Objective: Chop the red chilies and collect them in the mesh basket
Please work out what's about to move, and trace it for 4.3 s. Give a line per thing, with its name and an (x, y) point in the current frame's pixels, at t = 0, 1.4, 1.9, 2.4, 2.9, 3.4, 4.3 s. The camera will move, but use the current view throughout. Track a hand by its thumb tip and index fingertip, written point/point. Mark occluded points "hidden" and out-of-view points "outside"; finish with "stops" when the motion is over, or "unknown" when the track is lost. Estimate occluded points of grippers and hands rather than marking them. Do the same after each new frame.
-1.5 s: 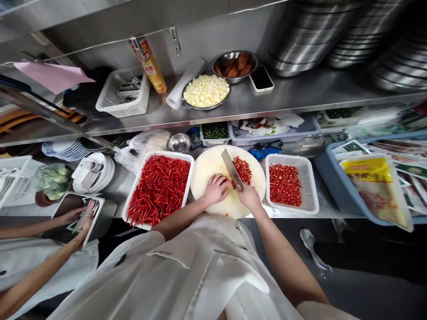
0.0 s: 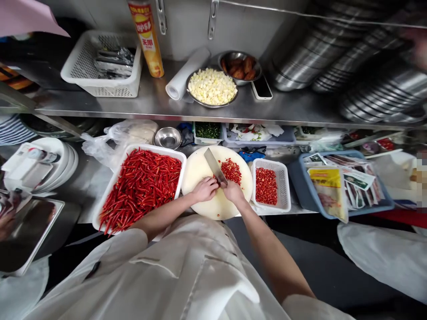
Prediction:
steel cleaver with black handle: (215, 167) (216, 164) (214, 160) (220, 163) (229, 173) (215, 166) (211, 167)
left hand: (215, 190)/(218, 189) (217, 180)/(217, 178) unknown
right hand: (223, 183)/(224, 186) (222, 190)/(223, 185) (219, 183)/(221, 179) (225, 183)/(225, 181) (235, 191)/(232, 193) (222, 188)/(220, 187) (217, 187)/(218, 186)

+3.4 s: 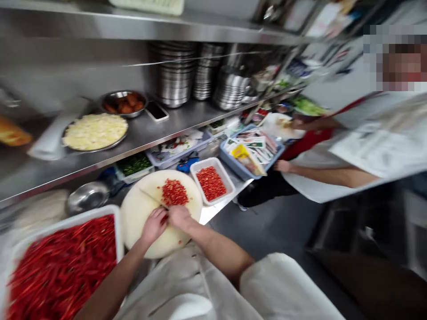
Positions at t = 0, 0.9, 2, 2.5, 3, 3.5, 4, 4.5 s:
steel cleaver with black handle: (155, 199) (152, 202) (145, 208) (145, 207) (142, 213) (144, 216) (147, 217) (170, 200)
bunch of red chilies: (164, 214) (166, 223) (161, 229) (159, 227) (159, 231) (159, 233) (160, 235) (163, 223)
left hand: (167, 219)/(169, 217) (167, 223)/(168, 219) (163, 227)/(164, 223) (161, 230)/(163, 225) (162, 233)/(163, 229) (160, 241)/(162, 240) (158, 242)/(160, 240) (163, 228)/(163, 225)
right hand: (172, 216)/(171, 216) (166, 219)/(169, 216) (162, 223)/(166, 221) (159, 227)/(163, 224) (162, 237)/(165, 233) (161, 231)/(165, 230) (160, 230)/(164, 233) (183, 214)/(185, 214)

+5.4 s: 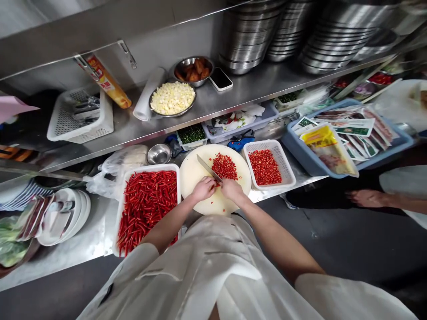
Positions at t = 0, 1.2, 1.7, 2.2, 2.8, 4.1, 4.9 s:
steel cleaver with black handle: (209, 169) (206, 167) (204, 171) (202, 171) (199, 174) (249, 177) (235, 200)
left hand: (215, 187)/(216, 187) (214, 190)/(216, 190) (211, 191)/(213, 189) (208, 191)/(209, 190) (206, 193)/(207, 193) (236, 191)/(230, 171) (237, 181)/(233, 170)
right hand: (221, 184)/(222, 186) (218, 184)/(220, 186) (215, 185)/(218, 187) (214, 187)/(217, 189) (210, 187)/(212, 190) (254, 187)/(252, 188) (235, 206)/(245, 216)

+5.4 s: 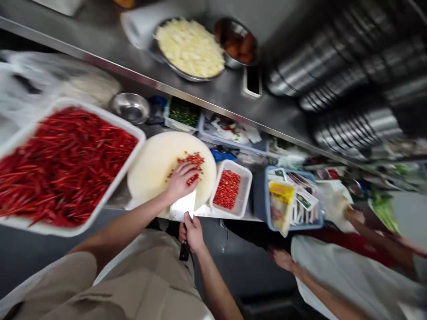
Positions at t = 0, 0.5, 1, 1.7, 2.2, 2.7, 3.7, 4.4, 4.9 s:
steel cleaver with black handle: (183, 204) (238, 212) (245, 201) (198, 174) (205, 192) (209, 189) (197, 174) (182, 173) (182, 173)
small white mesh basket: (231, 188) (231, 188) (231, 188) (231, 188) (231, 188) (231, 188) (231, 188) (240, 195) (246, 187)
pile of chopped red chilies: (191, 169) (260, 197) hidden hidden hidden hidden hidden hidden hidden
left hand: (202, 179)/(205, 174) (251, 186)/(252, 185) (226, 169)/(226, 164) (194, 174)/(194, 155) (202, 184)/(204, 171) (229, 174)/(227, 167) unknown
right hand: (189, 213)/(188, 225) (243, 224)/(239, 229) (245, 220)/(241, 225) (195, 196)/(196, 194) (200, 207)/(201, 215) (217, 205)/(216, 204) (205, 212)/(201, 203) (236, 208)/(238, 208) (239, 210)/(242, 209)

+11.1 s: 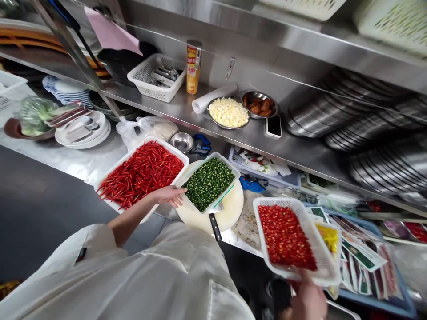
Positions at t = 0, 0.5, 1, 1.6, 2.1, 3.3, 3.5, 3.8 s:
small white mesh basket: (294, 238) hidden hidden (239, 177) (235, 174) (236, 168) (240, 168) (276, 191)
plastic tub of chopped green chilies: (209, 182) (209, 181) (197, 181) (201, 186) stops
left hand: (188, 194)/(183, 196) (202, 184)/(205, 181) (214, 157)/(215, 160) (201, 151)/(212, 158) (201, 149)/(215, 156) (201, 150)/(215, 156) (204, 150)/(216, 156) (211, 182)/(219, 172)

